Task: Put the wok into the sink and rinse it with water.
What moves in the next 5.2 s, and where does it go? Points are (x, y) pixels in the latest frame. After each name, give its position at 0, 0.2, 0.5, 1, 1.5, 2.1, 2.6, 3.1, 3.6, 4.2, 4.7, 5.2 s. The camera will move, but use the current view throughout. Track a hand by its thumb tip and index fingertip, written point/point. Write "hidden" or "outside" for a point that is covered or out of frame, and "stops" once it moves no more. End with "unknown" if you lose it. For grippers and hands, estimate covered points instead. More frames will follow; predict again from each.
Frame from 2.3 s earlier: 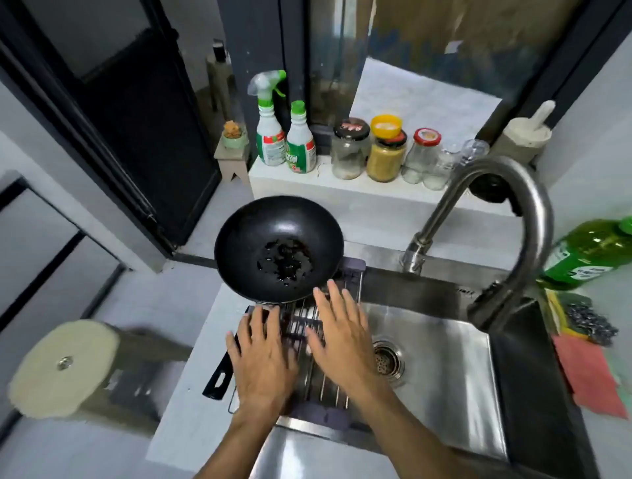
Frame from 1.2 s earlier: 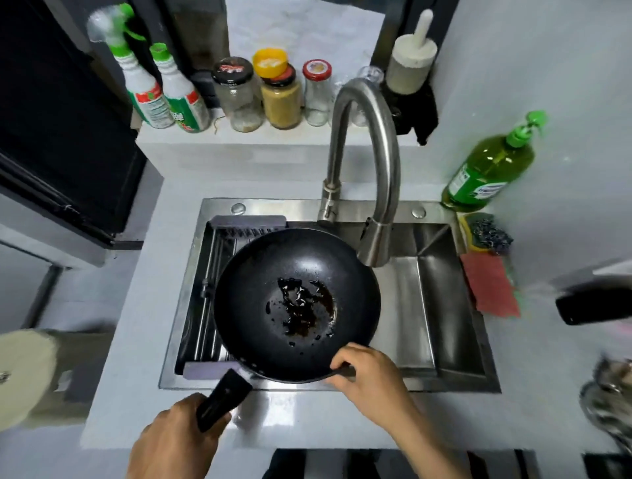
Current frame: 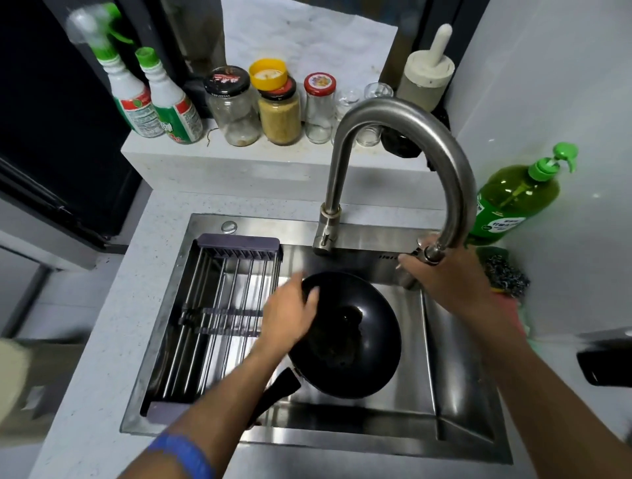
steel faucet spray head: (417, 267) (415, 284) (409, 283) (405, 299) (372, 304) (351, 290) (390, 275) (417, 326) (354, 299) (414, 309) (361, 325) (351, 285)
steel faucet lever: (323, 237) (323, 231) (306, 246) stops
left hand: (321, 282)/(310, 270) (335, 229)/(326, 230) (293, 260)/(292, 269) (264, 432)/(257, 420) (272, 412)/(266, 409) (272, 410)/(267, 403) (271, 410)/(267, 407) (272, 412)/(266, 409) (271, 411)/(266, 407) (272, 411)/(265, 407) (271, 416)/(262, 411) (272, 412)/(267, 407)
right hand: (403, 259)/(421, 275) (403, 273)/(422, 287) (398, 277)/(410, 290) (393, 294)/(400, 305) (362, 300)/(374, 310) (344, 286)/(348, 294) (381, 278)/(385, 279) (402, 323)/(416, 336) (346, 294)/(352, 305) (403, 308)/(412, 320) (351, 319)/(361, 340) (345, 282)/(350, 285)

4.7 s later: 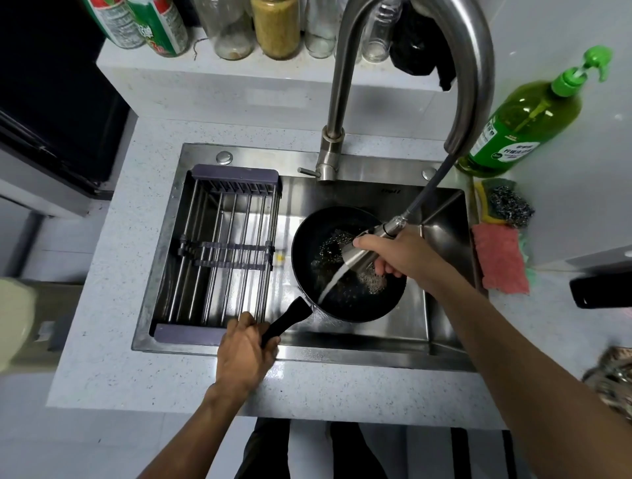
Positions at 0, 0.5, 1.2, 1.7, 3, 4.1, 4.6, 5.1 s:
steel faucet spray head: (364, 248) (355, 212) (418, 221) (369, 252) (355, 231) (368, 214) (370, 214) (363, 218)
right hand: (355, 241)/(364, 261) (349, 205)/(353, 211) (410, 226)/(419, 234) (361, 246)/(364, 255) (350, 230)/(350, 235) (360, 214)/(365, 200) (361, 214)/(366, 202) (358, 216)/(362, 206)

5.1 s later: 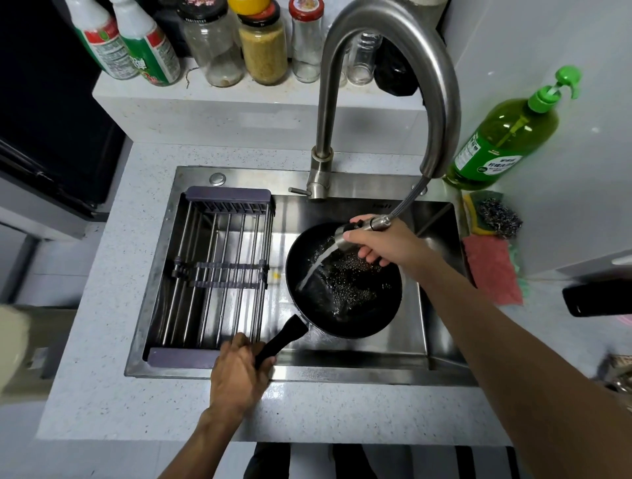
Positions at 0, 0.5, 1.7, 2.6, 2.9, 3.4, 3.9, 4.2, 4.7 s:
black wok: (344, 281) (343, 280) (344, 281) (351, 277) (397, 284) (384, 279) (378, 287) (374, 281) (386, 293)
steel faucet spray head: (354, 234) (392, 261) (404, 206) (415, 205) stops
left hand: (272, 349)/(267, 346) (272, 350)/(267, 348) (272, 351)/(270, 346) (310, 332)/(301, 325) (341, 352)/(330, 348) (301, 344)/(301, 331) (320, 365)/(302, 352) (311, 360)/(294, 347) (308, 365)/(293, 347)
right hand: (348, 233)/(352, 223) (379, 260)/(393, 270) (388, 192)/(405, 211) (410, 305)/(408, 292) (441, 284)/(433, 276) (434, 316)/(435, 305) (348, 326)/(347, 294) (338, 291)/(348, 262) (327, 255)/(347, 227)

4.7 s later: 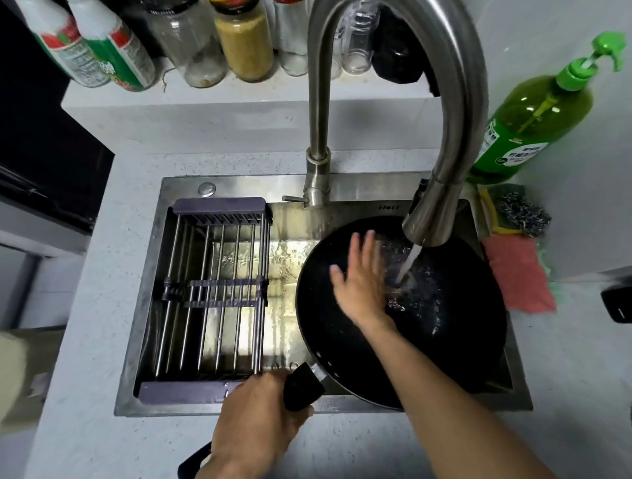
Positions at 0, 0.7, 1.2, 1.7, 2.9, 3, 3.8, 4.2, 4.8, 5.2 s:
black wok: (400, 311) (356, 295) (401, 286) (401, 300) (377, 307) (385, 314) (368, 312) (370, 305) (364, 302) (360, 316)
left hand: (315, 402)/(297, 379) (317, 370)/(285, 382) (365, 336)/(350, 367) (353, 375)/(317, 386) (309, 398)/(287, 387) (313, 401)/(289, 388) (307, 405)/(283, 398) (304, 398)/(279, 398) (296, 389)/(276, 385) (297, 391)/(275, 386)
right hand: (330, 268)/(351, 234) (442, 311)/(434, 294) (448, 321)/(437, 311) (459, 291)/(453, 289) (362, 288)/(379, 261) (353, 268)/(379, 243) (386, 336)/(375, 300) (362, 365)/(346, 343) (390, 358)/(390, 366) (316, 276)/(306, 263)

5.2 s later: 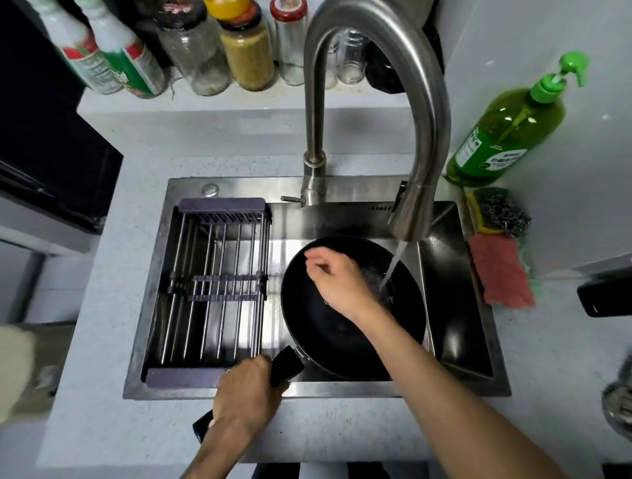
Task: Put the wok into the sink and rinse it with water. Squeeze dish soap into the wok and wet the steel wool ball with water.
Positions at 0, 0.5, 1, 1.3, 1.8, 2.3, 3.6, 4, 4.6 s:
black wok: (352, 308) (326, 309) (360, 308) (387, 315) (399, 292) (477, 199) (442, 196) (355, 293) (341, 286)
steel gooseneck faucet spout: (403, 44) (403, 44) (403, 44) (401, 44) (229, 46) (229, 46) (229, 46) (229, 46) (390, 39)
steel faucet spray head: (413, 211) (413, 211) (413, 211) (412, 210) (219, 217) (219, 217) (219, 217) (219, 217) (408, 210)
steel faucet lever: (291, 200) (300, 187) stops
green dish soap pump bottle: (507, 135) (507, 135) (507, 135) (507, 135) (507, 135) (515, 114) (473, 128) (494, 138) (494, 138)
left hand: (292, 376)/(273, 371) (267, 373)/(250, 368) (298, 387)/(280, 396) (316, 400)/(298, 393) (319, 393)/(295, 387) (391, 296)/(359, 286) (378, 309)/(346, 302) (300, 382)/(284, 380) (313, 361)/(292, 357)
right hand: (311, 270)/(302, 259) (293, 228)/(287, 205) (441, 300)/(433, 285) (414, 237)/(418, 192) (363, 211)/(337, 181) (550, 63)/(540, 61) (564, 72)/(562, 66) (256, 221)/(261, 162) (419, 196)/(405, 185)

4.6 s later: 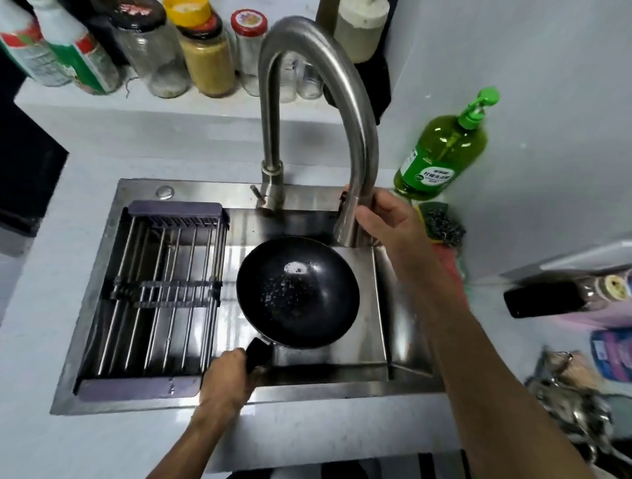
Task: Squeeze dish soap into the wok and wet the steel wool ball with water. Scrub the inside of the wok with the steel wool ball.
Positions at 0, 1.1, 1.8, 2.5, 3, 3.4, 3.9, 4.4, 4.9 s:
steel wool ball: (444, 226) (414, 245) (373, 297) (358, 318) (312, 299) (299, 282) (287, 294) (304, 304) (282, 281)
steel gooseneck faucet spout: (336, 64) (354, 114) (354, 114) (318, 97) (269, 178) stops
steel faucet spray head: (354, 219) (350, 223) (350, 223) (319, 230) (130, 188) stops
steel faucet lever: (257, 194) (257, 206) (254, 202) (255, 196) stops
left hand: (265, 367)/(244, 364) (255, 203)/(252, 201) (252, 197)/(249, 194) (334, 195)/(318, 186) (220, 252)/(205, 233) (265, 352)/(247, 341) (264, 348)/(244, 332) (252, 349)/(240, 332) (259, 348)/(243, 330)
right hand: (360, 206)/(348, 196) (430, 252)/(428, 240) (386, 297)/(382, 285) (369, 314)/(362, 301) (325, 299)/(318, 287) (305, 313)/(302, 292) (289, 310)/(289, 290) (291, 324)/(292, 306) (287, 302)/(284, 288)

